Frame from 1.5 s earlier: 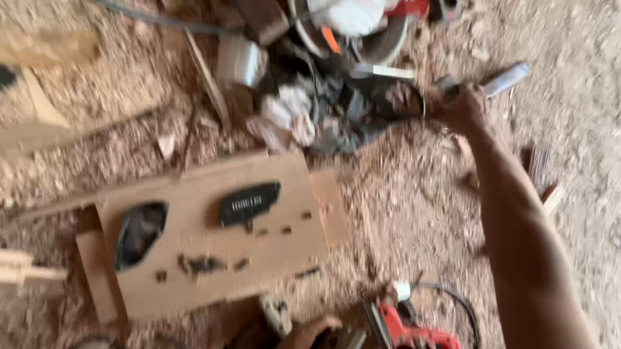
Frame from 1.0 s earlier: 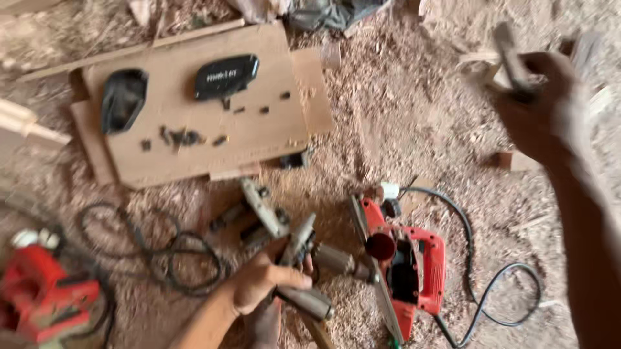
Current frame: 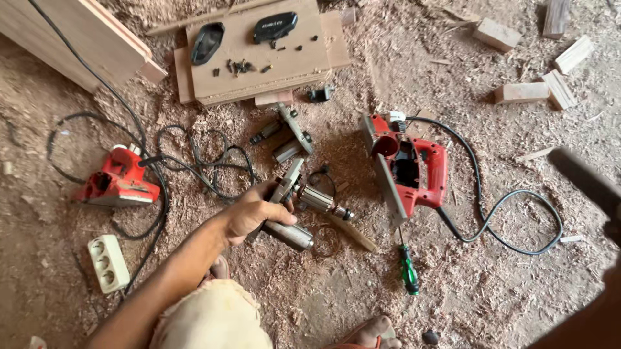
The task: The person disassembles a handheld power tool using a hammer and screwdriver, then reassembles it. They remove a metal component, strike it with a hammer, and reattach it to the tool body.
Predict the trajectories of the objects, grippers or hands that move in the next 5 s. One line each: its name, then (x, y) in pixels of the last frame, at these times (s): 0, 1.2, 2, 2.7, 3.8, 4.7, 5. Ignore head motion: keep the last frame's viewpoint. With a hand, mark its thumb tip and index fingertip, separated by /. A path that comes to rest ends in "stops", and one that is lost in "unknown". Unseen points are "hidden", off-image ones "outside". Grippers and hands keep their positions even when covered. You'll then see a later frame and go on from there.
hatchet with dark wooden handle: (597, 189) (67, 147) (33, 185) (139, 192) (168, 223) (313, 264) (434, 283)
metal bearing plate with cutter drum: (284, 206) (216, 180) (232, 190) (228, 190) (232, 179) (198, 197) (201, 199)
motor armature with fan: (321, 202) hidden hidden hidden hidden (275, 211) (275, 211)
left hand: (291, 222)/(289, 204) (249, 193)/(246, 171) (262, 197)/(253, 179) (264, 200)/(250, 184) (260, 187)/(252, 171) (220, 214)/(222, 195) (220, 214)/(222, 197)
right hand: (603, 208)/(604, 203) (200, 172)/(213, 162) (199, 207)/(216, 186) (233, 214)/(247, 209) (245, 212)/(260, 211) (368, 286)/(389, 286) (487, 281)/(498, 285)

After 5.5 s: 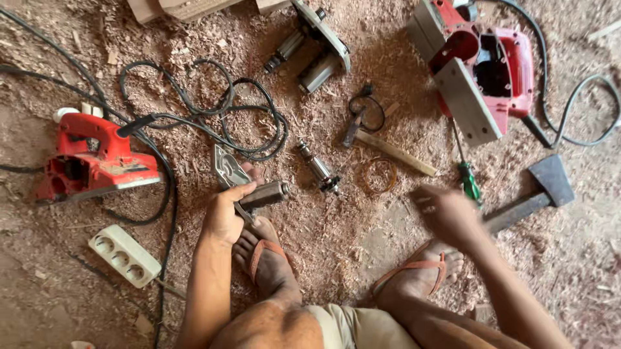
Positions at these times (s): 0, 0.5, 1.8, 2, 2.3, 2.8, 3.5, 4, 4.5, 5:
metal bearing plate with cutter drum: (243, 186) (262, 174) (246, 194) stops
motor armature with fan: (318, 168) (321, 166) (341, 165) (340, 162) (344, 150) (340, 156) (343, 164) (306, 140) (305, 143) (295, 141)
left hand: (250, 186)/(250, 165) (266, 174)/(239, 151) (344, 176)/(340, 146) (343, 176)/(337, 144) (354, 165)/(347, 132) (354, 178)/(333, 132) (351, 183)/(334, 133) (252, 121)/(276, 115) (247, 125)/(269, 110) (236, 124)/(261, 112)
right hand: (424, 199)/(421, 195) (331, 196)/(343, 189) (343, 173)/(355, 175) (342, 175)/(355, 172) (342, 164)/(355, 156) (347, 185)/(348, 153) (349, 197)/(354, 169) (355, 182)/(357, 161) (352, 166)/(342, 182) (340, 169)/(340, 166)

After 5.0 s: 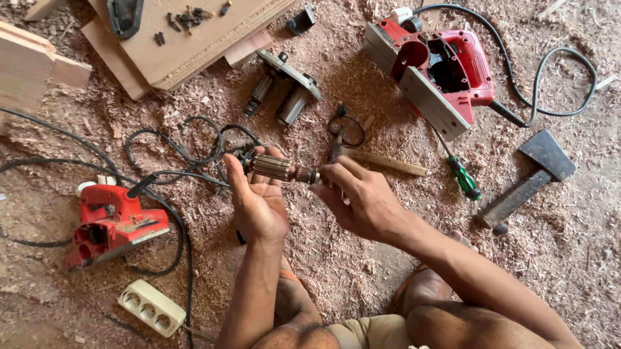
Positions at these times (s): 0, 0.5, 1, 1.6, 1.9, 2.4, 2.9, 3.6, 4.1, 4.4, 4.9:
motor armature with fan: (277, 169) (286, 171) (331, 183) (327, 188) stops
metal bearing plate with cutter drum and pulley: (293, 85) (293, 85) (293, 85) (288, 82) (290, 82) (292, 88) (297, 91) (291, 86) (280, 79) (288, 81) (288, 89)
motor armature with fan: (260, 91) (260, 91) (260, 91) (264, 87) (264, 75) (265, 75) (269, 76) (264, 74) (265, 77) (273, 85) (268, 98)
small dark metal pulley: (283, 56) (283, 56) (283, 56) (283, 56) (287, 59) (281, 59) (283, 55) outside outside stops
left hand: (225, 165)/(249, 151) (243, 167)/(260, 154) (345, 179)/(311, 165) (280, 105)/(259, 79) (290, 76)/(266, 77) (287, 74)/(257, 71) (290, 76)/(258, 74) (283, 75)/(260, 72) (288, 81)/(270, 83) (290, 90)/(279, 74) (292, 110)/(259, 60)
right hand: (322, 186)/(323, 183) (331, 192)/(335, 188) (370, 162)/(372, 157) (297, 94)/(305, 59) (302, 94)/(299, 69) (287, 62)/(304, 81) (289, 62)/(295, 77) outside (291, 106)/(288, 73) (297, 98)/(291, 74) (299, 109)/(295, 63)

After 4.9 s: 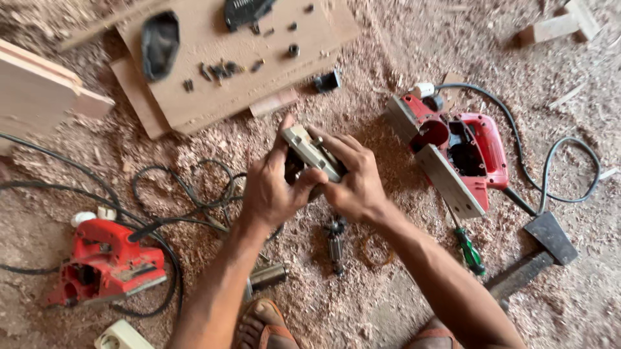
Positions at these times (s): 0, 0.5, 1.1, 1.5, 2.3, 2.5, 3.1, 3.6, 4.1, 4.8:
hatchet with dark wooden handle: (534, 261) (534, 261) (534, 261) (530, 254) (555, 301) outside (588, 302) (521, 315) (602, 343) outside
metal bearing plate with cutter drum and pulley: (312, 157) (315, 200) (293, 236) (323, 256) (360, 285) (347, 286) (334, 284) (344, 278) (340, 277) (341, 269)
motor armature with fan: (293, 168) (294, 205) (268, 255) (293, 266) hidden hidden hidden hidden hidden hidden
left hand: (313, 176)/(283, 118) (317, 223)/(282, 153) (306, 260)/(270, 210) (330, 277)/(304, 234) (367, 318)/(345, 252) (357, 314)/(333, 253) (348, 314)/(324, 253) (353, 311)/(331, 248) (351, 308)/(332, 248) (353, 308)/(336, 246)
right hand: (317, 170)/(317, 124) (309, 215)/(318, 161) (452, 226)/(463, 228) (511, 252)/(527, 261) (521, 257)/(496, 289) outside/(611, 299) (512, 258)/(495, 288) (458, 265)/(447, 294) (458, 272)/(448, 298) (504, 288)/(487, 309)

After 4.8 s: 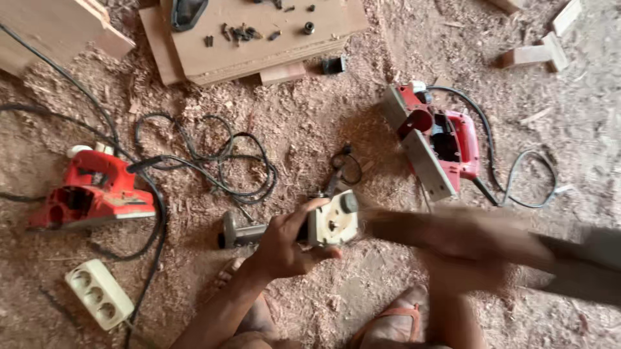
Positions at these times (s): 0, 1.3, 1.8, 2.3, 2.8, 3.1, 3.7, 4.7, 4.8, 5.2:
hatchet with dark wooden handle: (524, 247) (487, 269) (472, 266) (472, 266) (472, 266) (472, 266) (480, 276) (541, 318) (539, 330) outside
metal bearing plate with cutter drum and pulley: (332, 221) (328, 294) (343, 271) (338, 235) (335, 228) (315, 234) (308, 270) (354, 244) (368, 248) (368, 253)
motor armature with fan: hidden hidden hidden hidden (309, 207) (323, 197) (324, 234) (317, 292) (317, 298) (313, 327)
left hand: (336, 258)/(328, 206) (337, 327)/(336, 280) (355, 303)/(349, 260) (326, 264)/(319, 209) (320, 250)/(321, 226) (322, 238)/(316, 217) (305, 269)/(298, 248) (333, 246)/(333, 216) (343, 254)/(348, 220) (347, 263)/(349, 229)
right hand: (466, 219)/(452, 240) (474, 259)/(478, 264) (394, 290)/(403, 244) (335, 265)/(341, 234) (317, 257)/(345, 231) (334, 291)/(331, 249) (469, 280)/(472, 283) outside outside/(451, 342) (489, 331)/(491, 316)

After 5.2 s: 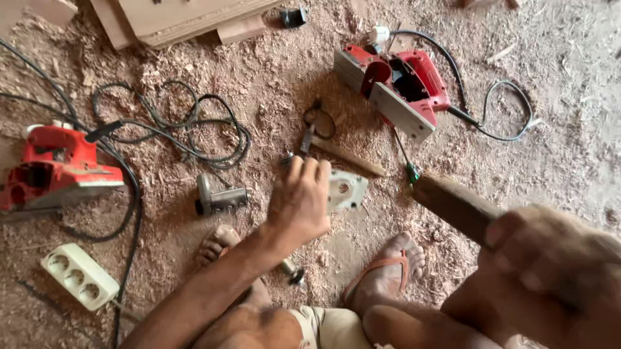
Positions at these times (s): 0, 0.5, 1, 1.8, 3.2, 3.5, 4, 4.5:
hatchet with dark wooden handle: (519, 238) (463, 191) (445, 202) stops
metal bearing plate with cutter drum: (217, 198) (217, 198) (217, 198) (217, 198) (228, 200) (235, 193) (257, 188) (237, 180)
metal bearing plate with cutter drum and pulley: (342, 191) (275, 146) (282, 135) (284, 69) (223, 62) stops
motor armature with fan: (290, 269) (290, 269) (281, 244) (336, 121) (178, 143) (173, 129) (212, 139) (136, 52)
left hand: (323, 206)/(321, 171) (271, 166)/(264, 121) (280, 158)/(270, 110) (292, 84)/(271, 31) (238, 228)/(227, 170) (241, 218)/(235, 163) (272, 228)/(257, 158) (204, 158)/(243, 139)
right hand: (453, 232)/(455, 219) (444, 203)/(455, 210) (290, 258)/(275, 264) (324, 176)/(330, 184) (245, 208)/(237, 180) (255, 201)/(248, 171) (276, 209)/(270, 190) (250, 183)/(249, 153)

